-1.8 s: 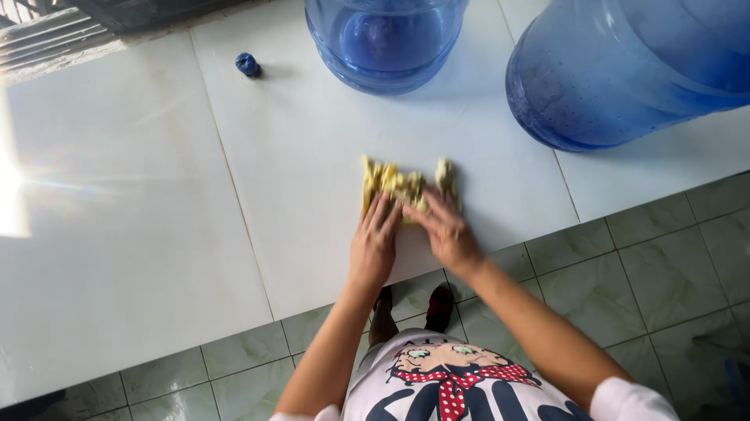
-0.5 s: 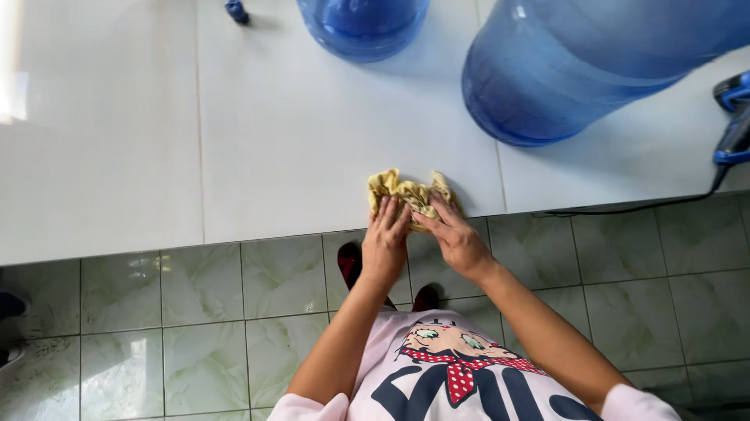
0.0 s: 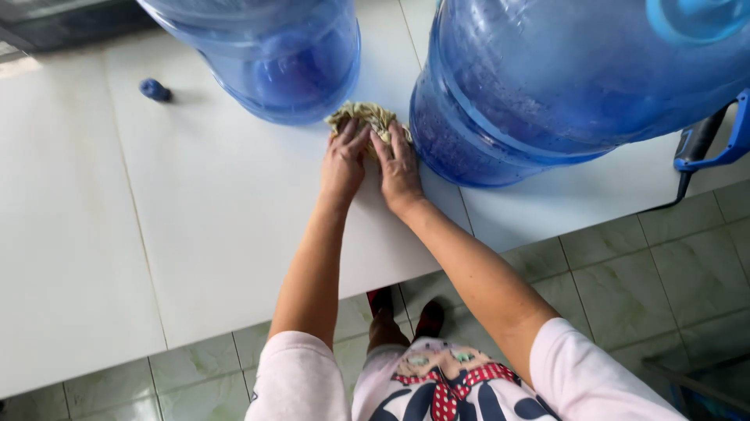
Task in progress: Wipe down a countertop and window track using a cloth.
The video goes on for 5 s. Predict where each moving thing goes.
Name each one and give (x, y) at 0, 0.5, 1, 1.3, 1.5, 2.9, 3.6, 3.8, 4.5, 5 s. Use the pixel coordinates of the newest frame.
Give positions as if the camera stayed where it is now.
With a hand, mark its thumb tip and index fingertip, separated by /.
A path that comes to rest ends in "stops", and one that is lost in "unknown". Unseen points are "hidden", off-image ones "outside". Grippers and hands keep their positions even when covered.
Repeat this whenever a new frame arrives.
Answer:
crumpled yellow cloth: (367, 123) (419, 214) (553, 164) (550, 78) (547, 51) (359, 183) (327, 214) (307, 213) (240, 116) (210, 238)
left hand: (363, 147)/(371, 123) (410, 239)/(416, 216) (537, 184)/(543, 161) (541, 100)/(543, 76) (549, 71)/(541, 47) (353, 219)/(348, 190) (326, 256)/(320, 225) (311, 247)/(298, 221) (237, 152)/(237, 125) (201, 271)/(202, 244)
right hand: (396, 158)/(374, 131) (446, 240)/(427, 224) (559, 198)/(557, 172) (556, 99)/(549, 80) (552, 71)/(548, 52) (380, 198)/(357, 189) (355, 231)/(331, 222) (330, 238)/(310, 224) (260, 137)/(242, 123) (228, 260)/(209, 245)

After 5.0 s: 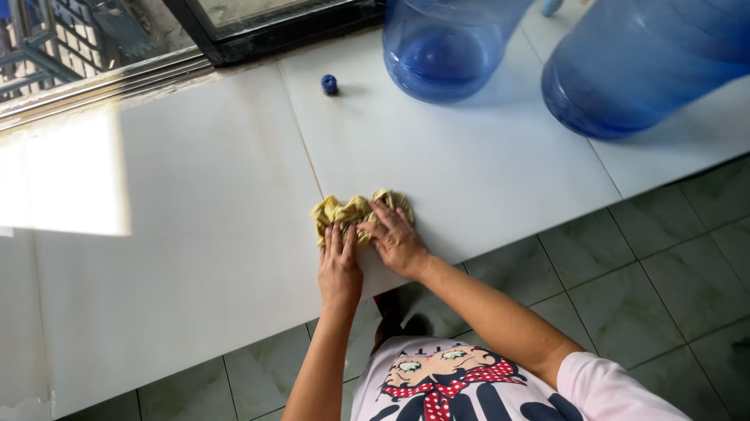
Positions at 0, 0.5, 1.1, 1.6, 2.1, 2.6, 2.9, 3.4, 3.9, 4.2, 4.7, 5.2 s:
crumpled yellow cloth: (359, 218) (338, 214) (332, 63) (321, 199) (237, 300) (152, 173) (148, 106) (146, 75) (147, 66) (137, 72) (220, 194) (245, 140)
left hand: (348, 251)/(350, 223) (327, 246)/(328, 219) (319, 82)/(322, 63) (308, 240)/(312, 209) (232, 341)/(224, 310) (148, 205)/(144, 180) (148, 131)/(146, 110) (139, 81)/(138, 74) (137, 72)/(136, 67) (128, 82)/(120, 61) (238, 240)/(192, 185) (259, 158)/(228, 126)
right hand: (375, 237)/(361, 223) (351, 238)/(336, 220) (342, 82)/(328, 65) (336, 223)/(320, 209) (258, 318)/(232, 312) (170, 188)/(151, 180) (156, 122)/(138, 107) (151, 74)/(144, 64) (148, 63)/(151, 63) (154, 71)/(123, 55) (252, 205)/(232, 185) (260, 156)/(247, 131)

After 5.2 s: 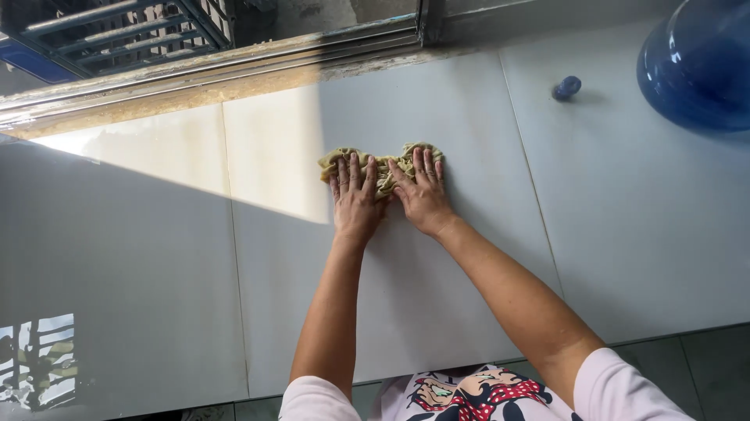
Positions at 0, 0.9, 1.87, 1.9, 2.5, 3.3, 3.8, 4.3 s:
crumpled yellow cloth: (381, 171) (371, 199) (358, 192) (360, 177) (387, 148) (436, 312) (444, 171) (444, 125)
left hand: (394, 196)/(371, 155) (389, 226)/(367, 194) (376, 220)/(354, 180) (378, 205)/(356, 165) (397, 169)/(379, 137) (440, 347)/(427, 303) (452, 196)/(439, 161) (453, 154)/(440, 114)
right hand: (395, 193)/(389, 164) (398, 217)/(385, 195) (376, 211)/(367, 184) (377, 197)/(369, 169) (404, 167)/(396, 144) (457, 343)/(450, 316) (455, 192)/(453, 167) (463, 143)/(455, 119)

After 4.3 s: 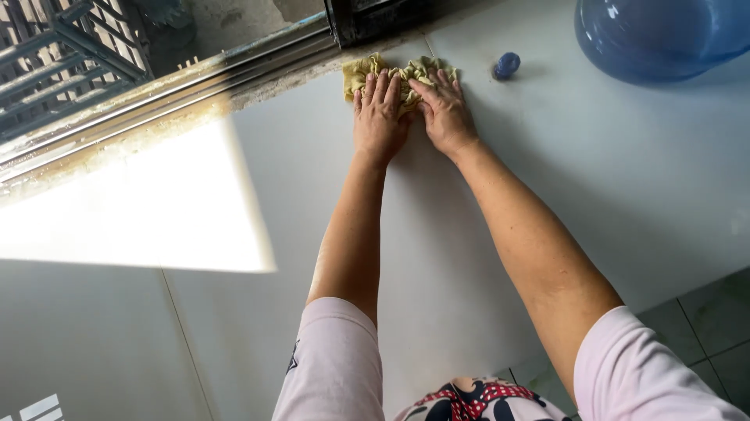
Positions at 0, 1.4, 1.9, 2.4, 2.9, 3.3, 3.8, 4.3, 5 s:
crumpled yellow cloth: (401, 84) (308, 105) (290, 251) (255, 356) (221, 188) (210, 239) (278, 389) (441, 281) (460, 98)
left hand: (415, 114)/(393, 72) (313, 126)/(292, 96) (300, 283)/(279, 253) (259, 386)/(235, 361) (226, 209)/(203, 182) (224, 271)/(203, 241) (296, 403)/(275, 379) (436, 305)/(425, 266) (462, 131)/(455, 93)
right hand: (423, 100)/(410, 75) (319, 123)/(302, 99) (317, 272)/(295, 254) (276, 375)/(253, 356) (236, 204)/(218, 183) (244, 260)/(212, 245) (308, 409)/(281, 400) (459, 303)/(449, 281) (474, 111)/(464, 87)

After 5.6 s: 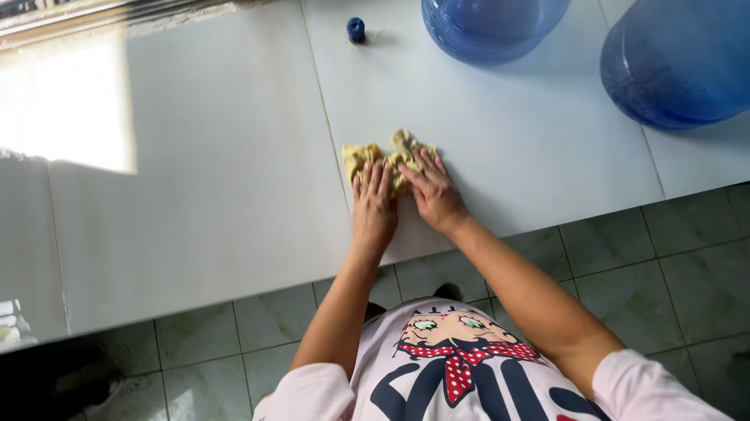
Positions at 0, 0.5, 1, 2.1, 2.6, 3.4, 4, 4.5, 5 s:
crumpled yellow cloth: (390, 164) (403, 136) (372, 13) (412, 184) (436, 121) (456, 137) (547, 152) (508, 94) (522, 112)
left hand: (393, 198)/(388, 166) (397, 162)/(393, 128) (371, 31)/(361, 1) (411, 214)/(414, 192) (434, 142)/(439, 121) (453, 161)/(457, 138) (545, 183)/(541, 146) (512, 110)/(498, 85) (518, 130)/(506, 110)
right hand: (416, 184)/(400, 164) (423, 153)/(411, 128) (389, 22)/outside (436, 201)/(426, 195) (453, 140)/(445, 127) (477, 159)/(468, 146) (559, 172)/(557, 139) (513, 107)/(510, 81) (530, 125)/(525, 105)

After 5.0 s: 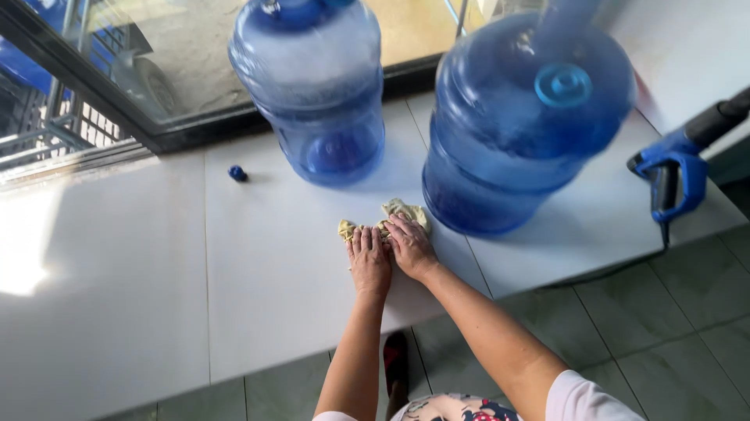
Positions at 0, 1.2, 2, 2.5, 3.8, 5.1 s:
crumpled yellow cloth: (384, 228) (388, 210) (409, 257) (407, 262) (423, 277) (563, 183)
left hand: (384, 243)/(373, 227) (386, 221)/(379, 204) (405, 278)/(398, 260) (399, 281)/(396, 262) (423, 294)/(415, 275) (579, 205)/(574, 179)
right hand: (392, 239)/(386, 222) (393, 218)/(388, 199) (417, 275)/(409, 254) (410, 277)/(404, 254) (436, 286)/(425, 269) (546, 182)/(543, 170)

